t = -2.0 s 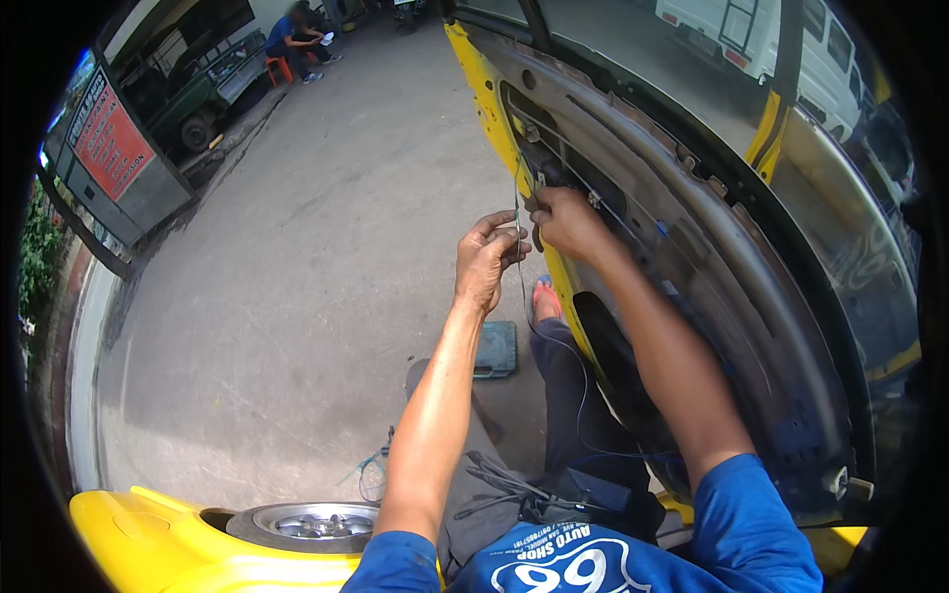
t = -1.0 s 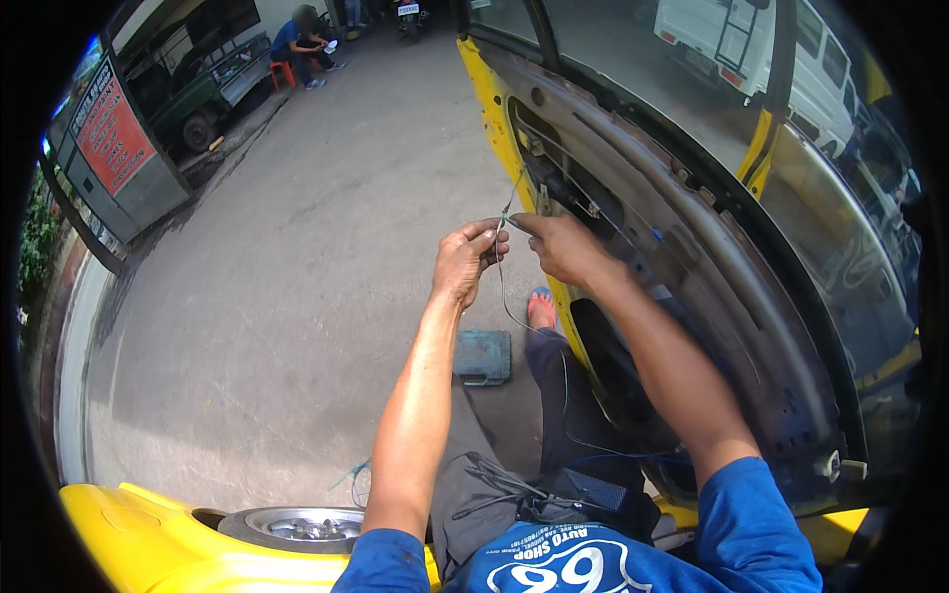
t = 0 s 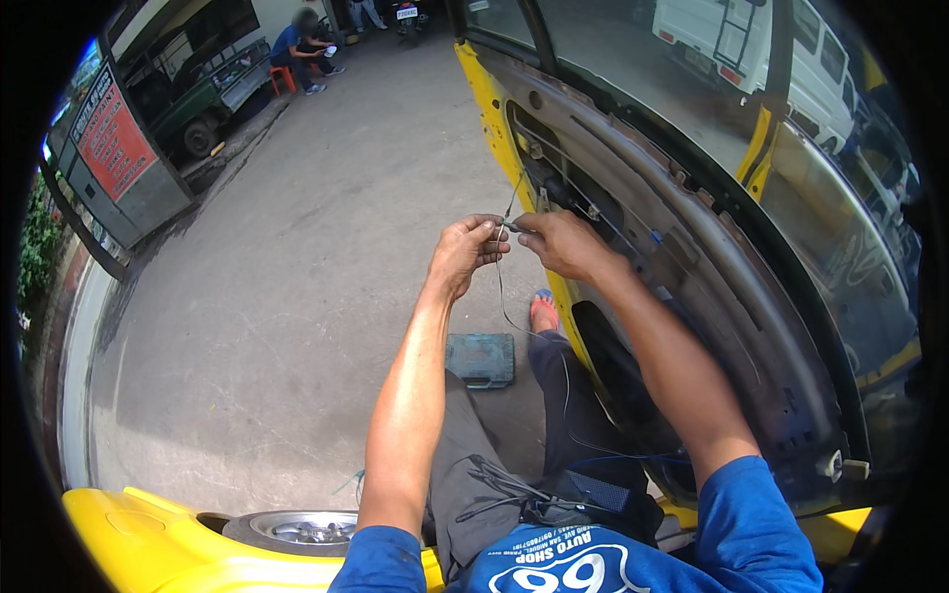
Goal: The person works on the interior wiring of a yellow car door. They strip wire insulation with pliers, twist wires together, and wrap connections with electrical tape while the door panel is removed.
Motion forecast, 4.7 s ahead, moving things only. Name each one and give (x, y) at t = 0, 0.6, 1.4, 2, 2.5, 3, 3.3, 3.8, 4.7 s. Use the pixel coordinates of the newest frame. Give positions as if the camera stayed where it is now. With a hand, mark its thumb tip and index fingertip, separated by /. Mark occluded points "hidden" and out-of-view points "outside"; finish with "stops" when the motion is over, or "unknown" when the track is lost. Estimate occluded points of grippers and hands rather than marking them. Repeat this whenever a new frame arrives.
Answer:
small dark cutting pliers: (517, 227) (522, 232) (522, 239) (529, 242) (528, 245) (528, 243) (534, 241) (530, 227) (546, 232)
thin green wire: (522, 329) (523, 333) (538, 330) (529, 334) (533, 336) (537, 336) (537, 330) (527, 332) (556, 321)
left hand: (496, 224)/(504, 226) (510, 223)/(509, 229) (506, 231)/(509, 227) (517, 251)/(512, 234) (518, 248)/(513, 234) (518, 244)/(515, 232) (516, 240)/(515, 231) (513, 218)/(518, 230) (522, 229)/(534, 231)
right hand: (525, 239)/(518, 224) (533, 249)/(521, 239) (533, 257)/(522, 244) (538, 259)/(528, 241) (535, 258)/(526, 243) (536, 254)/(528, 239) (539, 254)/(533, 239) (508, 205)/(512, 214) (524, 206)/(524, 220)

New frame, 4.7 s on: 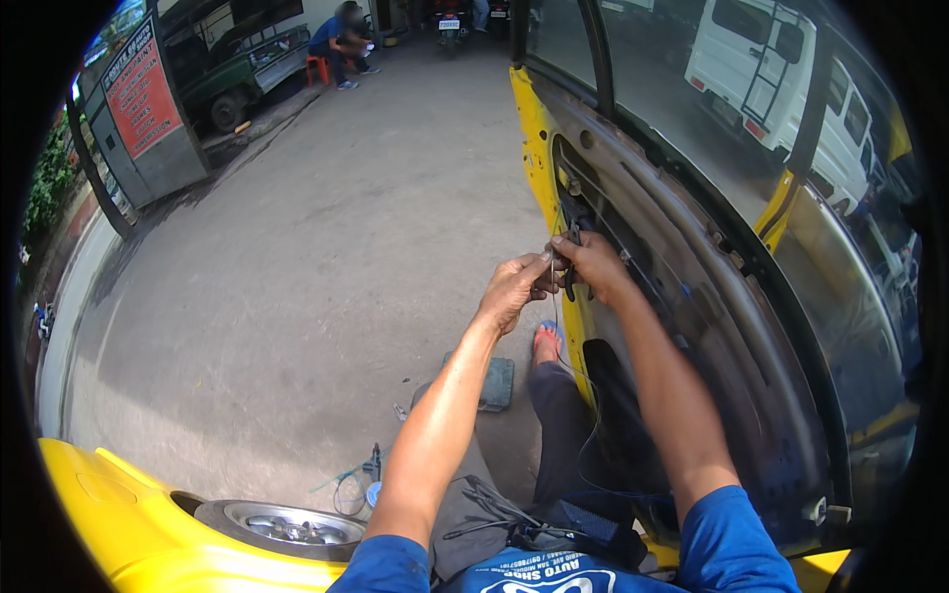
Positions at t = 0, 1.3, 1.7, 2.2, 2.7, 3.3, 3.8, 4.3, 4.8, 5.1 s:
thin green wire: (572, 356) (564, 391) (546, 383) (569, 352) stops
blue wire: (634, 492) (634, 492) (634, 492) (634, 492) (634, 492) (603, 483) (562, 447) (535, 444) (576, 493) (654, 490)
left hand: (550, 261)/(559, 265) (546, 345)/(551, 343) (531, 351)/(529, 337) (533, 278)/(530, 256) (574, 401)/(573, 403) (527, 496)/(524, 491) (548, 451)/(549, 437) (470, 408)/(493, 402) (520, 435)/(500, 412) (623, 523)/(624, 514)
right hand: (553, 239)/(550, 252) (665, 538)/(662, 524) (638, 585)/(638, 582) outside outside (646, 562)/(642, 548) (585, 449)/(582, 428) (582, 470)/(578, 439) (582, 496)/(587, 489) (646, 527)/(652, 522)

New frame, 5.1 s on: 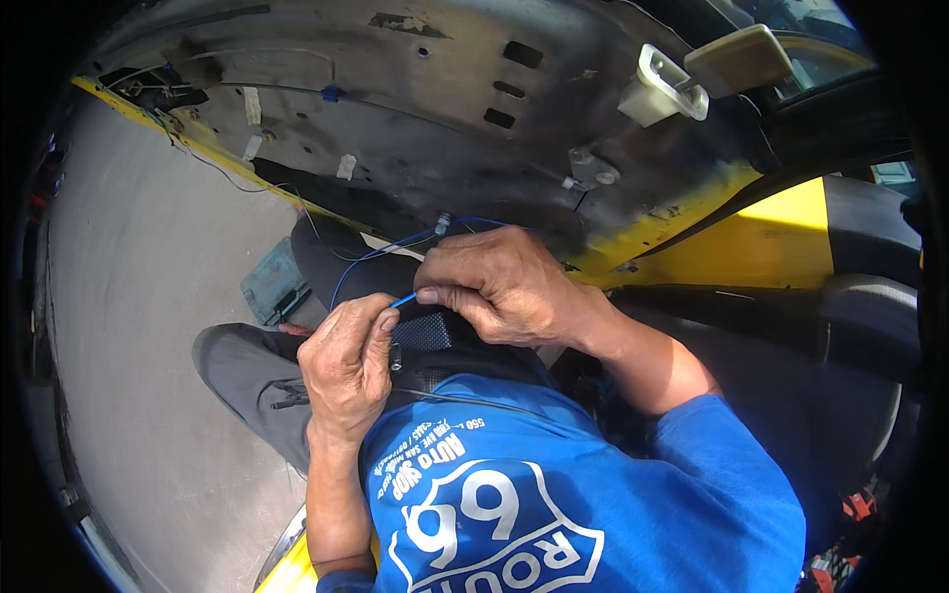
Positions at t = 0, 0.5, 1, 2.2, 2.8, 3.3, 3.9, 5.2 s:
small dark cutting pliers: hidden hidden hidden (301, 288) (300, 298) (304, 297) (313, 306) (232, 303)
blue wire: (363, 262) (346, 263) (311, 292) (229, 339) (257, 327) (261, 329) (263, 328) (285, 439)
left hand: (398, 322)/(390, 309) (287, 335)/(298, 322) (311, 329)/(323, 317) (272, 315)/(260, 297) (293, 320)/(296, 314) (296, 321)/(296, 310) (300, 324)/(296, 314) (224, 335)/(220, 322)
right hand: (432, 304)/(435, 293) (584, 355)/(589, 359) (587, 350)/(590, 347) (323, 317)/(297, 289) (342, 310)/(301, 286) (349, 309)/(305, 283) (330, 320)/(327, 303) (244, 308)/(251, 293)

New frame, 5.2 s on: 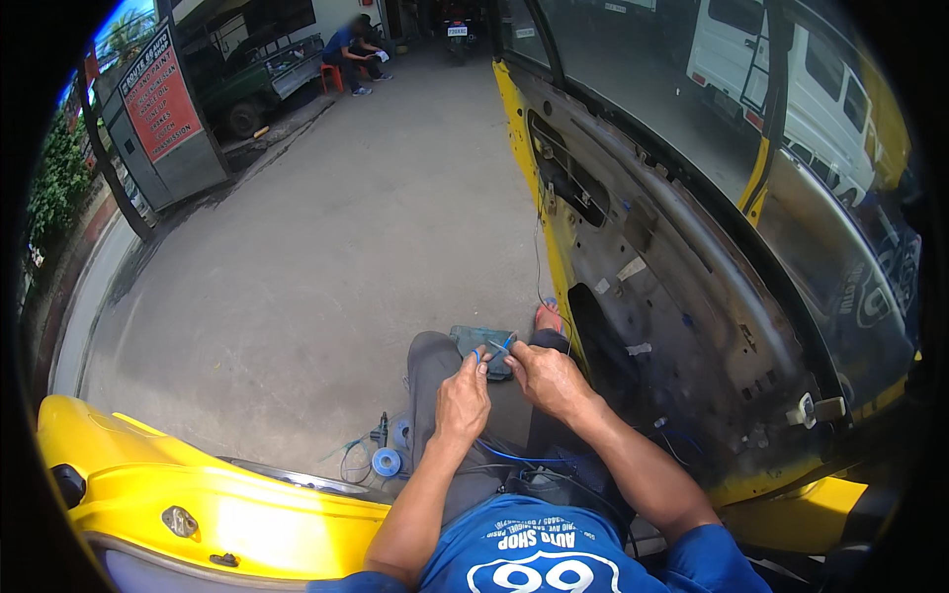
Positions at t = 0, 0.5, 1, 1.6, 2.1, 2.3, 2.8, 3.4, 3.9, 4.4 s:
small dark cutting pliers: (503, 348) (520, 271) hidden hidden hidden hidden hidden hidden hidden hidden
blue wire: (501, 451) (499, 454) (533, 446) (564, 417) (559, 400) (587, 443) (574, 396) (560, 419) (565, 434) (570, 405)
left hand: (484, 359)/(481, 348) (466, 366)/(460, 382) (494, 379)/(503, 382) (575, 422)/(574, 411) (525, 450)/(531, 428) (560, 408)/(556, 355) (554, 396)/(558, 382) (557, 416)/(560, 405) (555, 426)/(559, 414) (558, 410)/(558, 387)
right hand: (509, 359)/(517, 356) (499, 277)/(503, 283) (655, 532)/(652, 532) (585, 425)/(596, 388) (613, 388)/(605, 387) (578, 395)/(576, 397) (574, 404)/(577, 389) (572, 412)/(581, 407) (572, 417)/(581, 428) (587, 407)/(590, 403)

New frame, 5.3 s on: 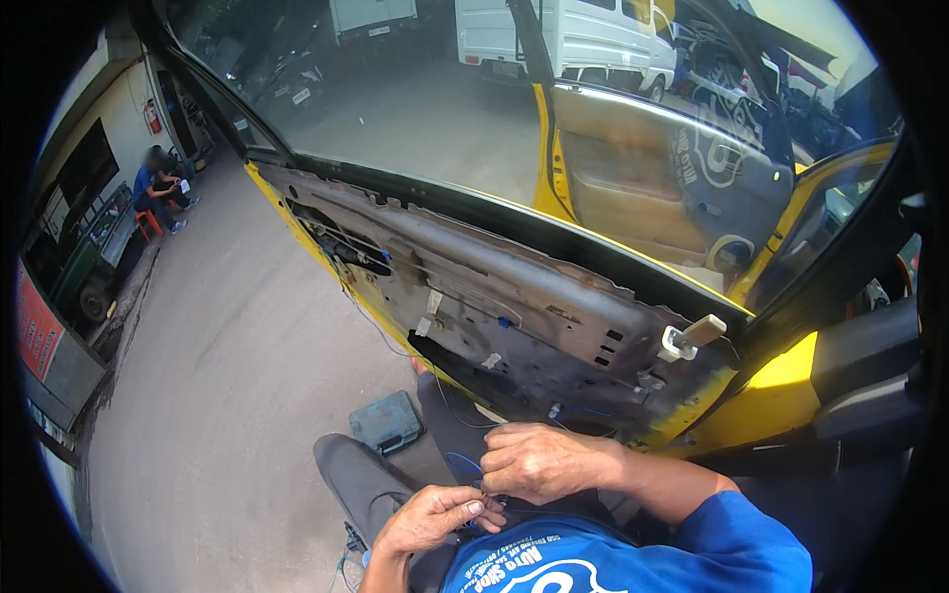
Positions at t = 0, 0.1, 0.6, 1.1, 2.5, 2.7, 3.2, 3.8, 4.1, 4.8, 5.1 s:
blue wire: (460, 460) (464, 450) (438, 443) (462, 437) (465, 442) (460, 430) (455, 401) (391, 340) (392, 340) (392, 351) (390, 348)
left hand: (485, 505)/(498, 506) (485, 506)/(490, 506) (497, 480)/(476, 482) (489, 478)/(477, 476) (464, 444)/(458, 434) (349, 342)/(354, 336) (356, 289)/(361, 290) (333, 275)/(340, 276) stops
right hand: (500, 494)/(507, 486) (501, 494)/(509, 487) (503, 472)/(504, 465) (503, 465)/(501, 458) (467, 435)/(463, 429) (456, 401)/(453, 403) (428, 366)/(419, 363) (357, 291)/(357, 287) stops

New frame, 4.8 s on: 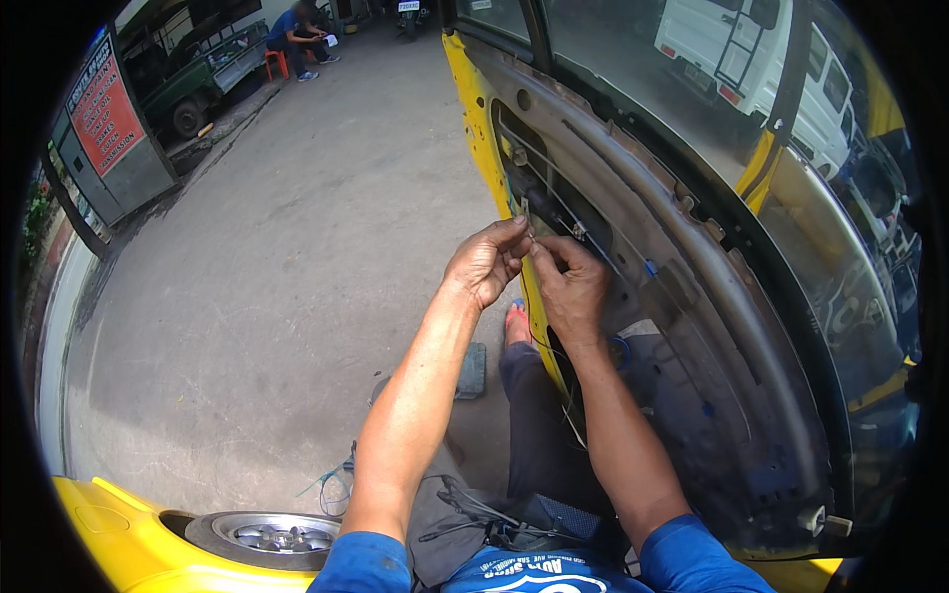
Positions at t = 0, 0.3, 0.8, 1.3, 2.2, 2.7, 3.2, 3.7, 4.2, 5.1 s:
blue wire: (543, 344) (542, 338) (541, 340) (542, 342) (546, 339) (546, 338) (541, 339) (535, 328) (516, 258) (531, 323)
left hand: (518, 218)/(520, 222) (518, 218)/(520, 223) (519, 221)/(520, 224) (522, 222)/(518, 225) (516, 227)/(514, 226) (514, 229)/(515, 229) (509, 228)/(511, 231) (507, 229)/(509, 232) (500, 231)/(500, 232) (499, 233)/(504, 237)
right hand: (537, 248)/(534, 242) (537, 248)/(534, 242) (537, 248)/(536, 241) (530, 249)/(535, 247) (526, 252)/(527, 249) (532, 255)/(532, 250) (531, 256)/(528, 252) (527, 257)/(533, 244) (515, 251)/(521, 250) (512, 239)/(509, 245)

